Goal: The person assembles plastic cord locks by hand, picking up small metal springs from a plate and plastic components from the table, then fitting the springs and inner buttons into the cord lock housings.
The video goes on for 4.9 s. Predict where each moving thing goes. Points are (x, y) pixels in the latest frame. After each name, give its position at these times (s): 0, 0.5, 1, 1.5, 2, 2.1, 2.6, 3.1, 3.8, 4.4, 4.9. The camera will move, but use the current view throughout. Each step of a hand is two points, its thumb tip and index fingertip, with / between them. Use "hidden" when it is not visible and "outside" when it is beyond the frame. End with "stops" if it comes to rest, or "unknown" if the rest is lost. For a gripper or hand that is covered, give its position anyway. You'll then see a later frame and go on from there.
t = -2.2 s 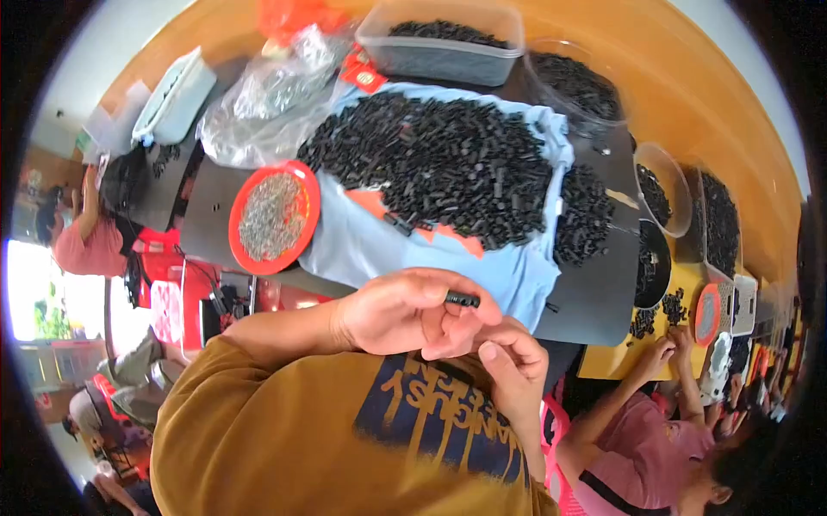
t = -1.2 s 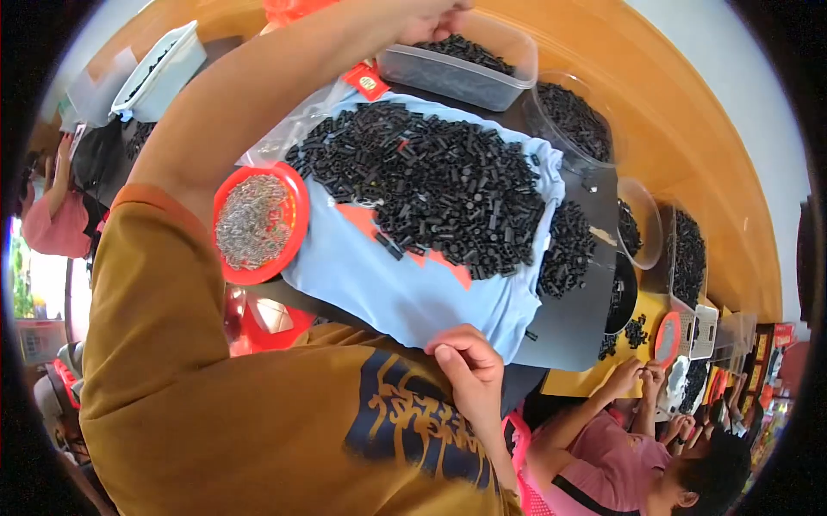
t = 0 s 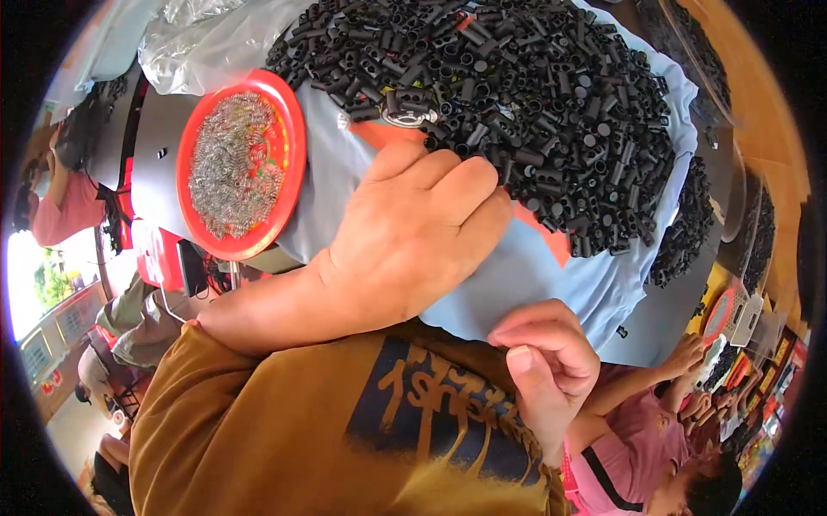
left hand: (469, 228)/(491, 205) (521, 335)/(535, 313) (222, 155)/(218, 135) (261, 142)/(256, 128) (252, 161)/(251, 137) (256, 160)/(258, 132) (263, 161)/(266, 137) (263, 151)/(262, 131) (248, 155)/(253, 140) (244, 156)/(241, 147) (307, 272)/(319, 244)
right hand: (501, 352)/(504, 337) (542, 351)/(554, 295) (514, 322)/(527, 295) (516, 334)/(530, 301) (512, 332)/(524, 300) (515, 331)/(527, 299) (509, 328)/(522, 301) (508, 327)/(520, 298) (508, 319)/(518, 295) (514, 319)/(523, 292) (403, 302)/(402, 255)

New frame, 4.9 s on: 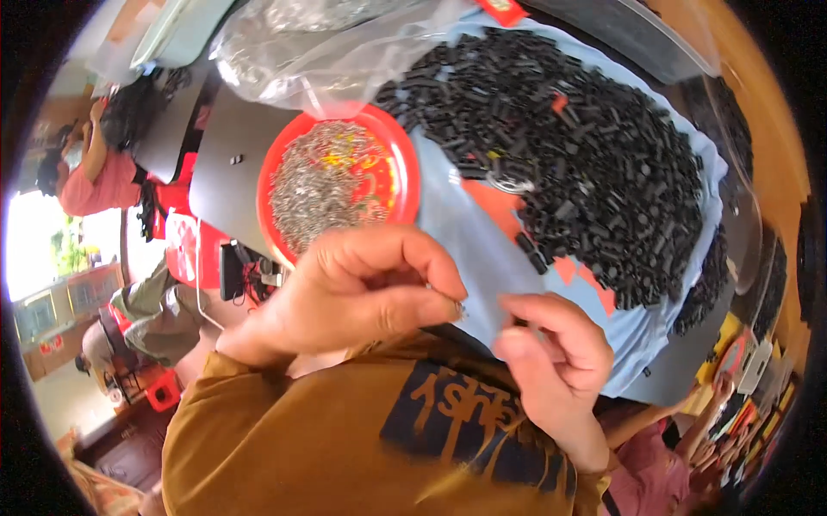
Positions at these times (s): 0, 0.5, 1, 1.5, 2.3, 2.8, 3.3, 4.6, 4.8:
small metal spring: (459, 310) (546, 347) (538, 337) (570, 353) (578, 373) (582, 367) hidden (588, 372) (587, 374)
left hand: (436, 310)/(451, 288) (521, 352)/(544, 331) (516, 324)/(529, 326) (374, 230)/(383, 229) (560, 382)/(586, 362) (560, 375)/(584, 356) (548, 359)/(589, 361) (601, 284)/(632, 271) (620, 288)/(644, 280)
right hand: (496, 339)/(504, 301) (541, 356)/(554, 343) (544, 349)/(561, 347) (563, 361)/(580, 352) (569, 386)/(584, 369) (556, 375)/(590, 359) (554, 368)/(583, 360) (567, 376)/(595, 359) (566, 377)/(597, 362)

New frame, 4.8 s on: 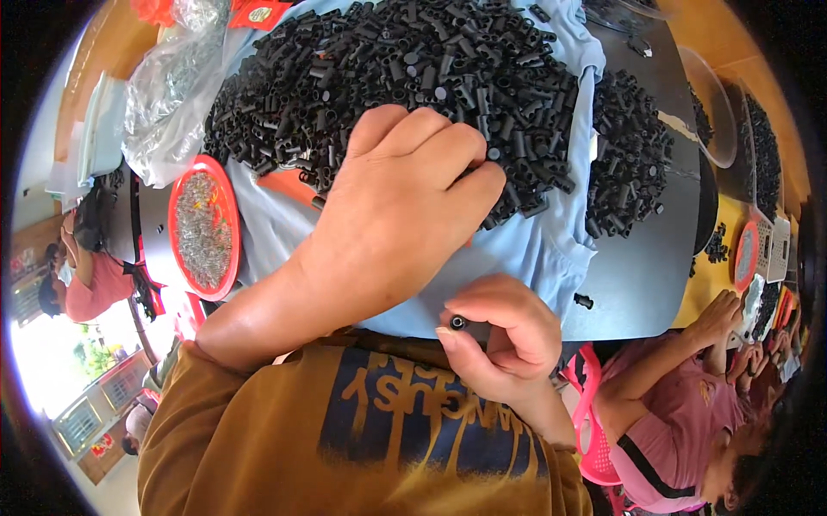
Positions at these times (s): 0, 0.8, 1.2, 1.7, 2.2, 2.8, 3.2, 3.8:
black cord lock button: (457, 322) (441, 306) (430, 303) (462, 316) (478, 321) (463, 347) (542, 404) (543, 393)
small metal spring: (457, 322) hidden hidden (462, 316) (478, 321) (462, 347) (541, 404) (543, 393)
left hand: (465, 204)/(487, 180) (488, 220)/(518, 194) (470, 208)/(485, 192) (419, 218)/(434, 202) (401, 260)/(427, 205) (445, 236)/(489, 210) (569, 279)/(600, 266) (570, 304)/(577, 298)
right hand: (435, 331)/(454, 304) (432, 317)/(445, 296) (420, 319)/(431, 299) (441, 325)/(455, 303) (451, 332)/(464, 300) (447, 349)/(458, 325) (516, 402)/(549, 385) (516, 398)/(543, 388)

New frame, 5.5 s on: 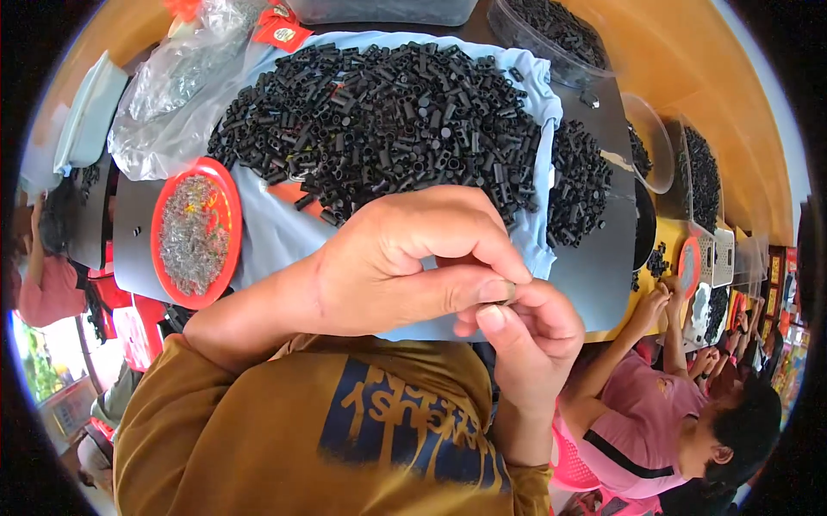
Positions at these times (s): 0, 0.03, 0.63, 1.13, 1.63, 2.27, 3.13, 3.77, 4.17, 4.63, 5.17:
black cord lock housing: hidden hidden (481, 331) (488, 328) (503, 346) (503, 345) hidden hidden hidden hidden hidden
black cord lock button: hidden hidden hidden hidden hidden hidden hidden hidden hidden (519, 269) (496, 286)
left hand: (489, 297)/(516, 280) (489, 301)/(516, 283) (481, 321)/(500, 311) (479, 325)/(508, 311) (489, 360)/(541, 322) (489, 351)/(524, 310) (583, 25)/outside (560, 224)/(581, 210) (530, 198)/(546, 184) (502, 277)/(530, 256) (472, 290)/(500, 272)
right hand: (482, 316)/(491, 290) (484, 318)/(490, 291) (492, 336)/(469, 309) (486, 333)/(478, 311) (516, 350)/(495, 322) (520, 341)/(486, 315) (547, 360)/(521, 343) (538, 344)/(522, 332) (545, 337)/(530, 324) (599, 267)/(613, 257) (608, 253)/(616, 249)

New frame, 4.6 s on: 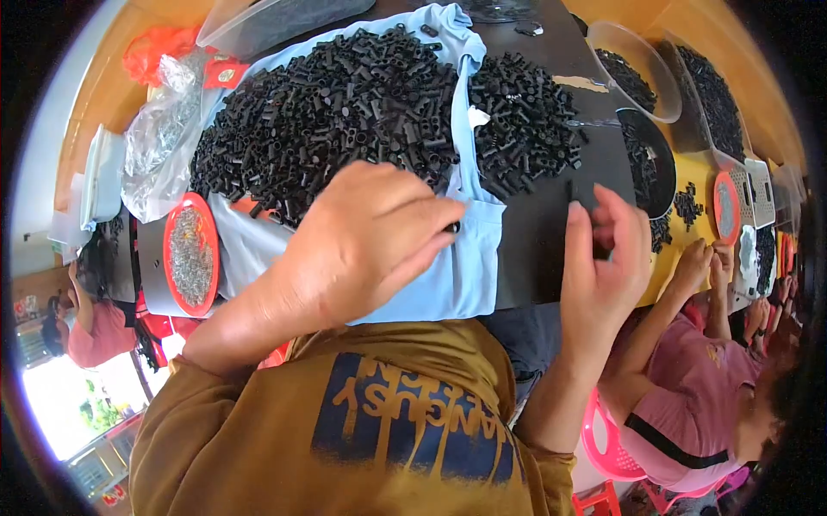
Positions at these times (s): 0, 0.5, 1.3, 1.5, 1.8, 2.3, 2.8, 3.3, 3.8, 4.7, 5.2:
black cord lock button: (451, 227) (444, 253) hidden hidden hidden hidden hidden hidden hidden hidden hidden
black plastic cord lock part: (571, 192) hidden hidden hidden hidden (427, 238) (430, 236) (430, 236) hidden hidden hidden
left hand: (435, 240)/(457, 209) (421, 262)/(441, 236) (417, 265)/(445, 236) (414, 259)/(445, 231) (409, 258)/(437, 230) (382, 265)/(394, 229) (384, 261)/(396, 233) (388, 258)/(398, 230) (388, 256)/(395, 230) (407, 289)/(421, 282) (480, 361)/(490, 347)
right hand: (582, 210)/(598, 194) (593, 191)/(603, 185) (596, 136)/(596, 118) (595, 143)/(592, 125) (601, 168)/(601, 147) (437, 256)/(431, 211) (555, 235)/(566, 218) (439, 251)/(442, 219) (437, 265)/(426, 239) (420, 307)/(414, 298) (496, 311)/(492, 293)

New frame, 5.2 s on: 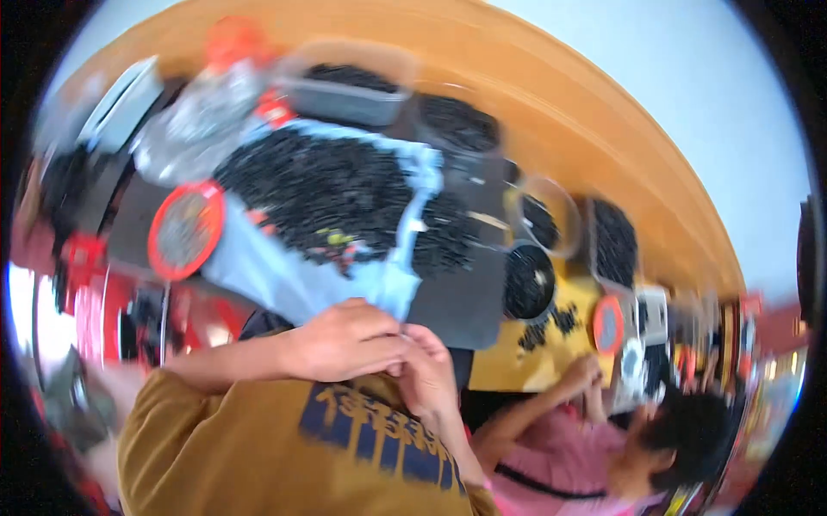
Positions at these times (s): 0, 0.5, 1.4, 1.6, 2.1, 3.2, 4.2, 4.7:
black cord lock button: hidden hidden (270, 297) (260, 303) (259, 298) (237, 218) (317, 188) (361, 176)
small metal spring: hidden hidden hidden hidden hidden (208, 201) (343, 170) (335, 162)
left hand: (388, 361)/(396, 351) (357, 327)/(369, 310) (193, 217)/(194, 210) (198, 217)/(198, 209) (200, 227)/(204, 214) (205, 203)/(206, 196) (333, 170)/(333, 170) (325, 170)/(324, 165)
right hand: (400, 341)/(399, 330) (377, 309)/(375, 304) (272, 309)/(263, 295) (262, 317)/(251, 295) (260, 313)/(253, 291) (234, 227)/(235, 219) (345, 179)/(345, 167) (348, 182)/(360, 165)

